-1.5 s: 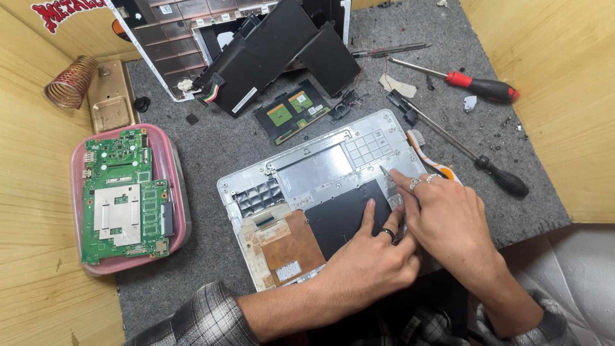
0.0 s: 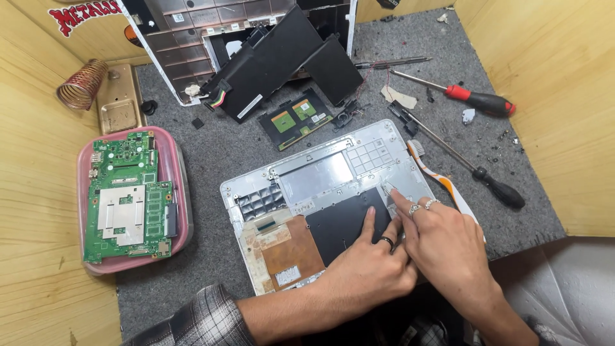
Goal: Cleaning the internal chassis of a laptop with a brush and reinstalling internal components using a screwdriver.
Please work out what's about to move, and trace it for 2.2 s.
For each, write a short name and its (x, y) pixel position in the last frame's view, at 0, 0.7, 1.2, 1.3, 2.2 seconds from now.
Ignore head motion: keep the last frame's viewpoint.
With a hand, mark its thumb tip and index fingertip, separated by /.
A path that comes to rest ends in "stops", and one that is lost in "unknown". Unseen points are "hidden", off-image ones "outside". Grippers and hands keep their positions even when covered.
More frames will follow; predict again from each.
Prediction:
small teal-handled screwdriver: (389, 193) (463, 245) (470, 282) (493, 298) (452, 316)
left hand: (399, 264)/(415, 245) (425, 231)/(421, 227) (443, 261)/(441, 259) (444, 272)/(448, 271) outside
right hand: (404, 217)/(393, 194) (456, 227)/(439, 206) (468, 270)/(446, 258) (483, 285)/(462, 274) (449, 324)/(425, 318)

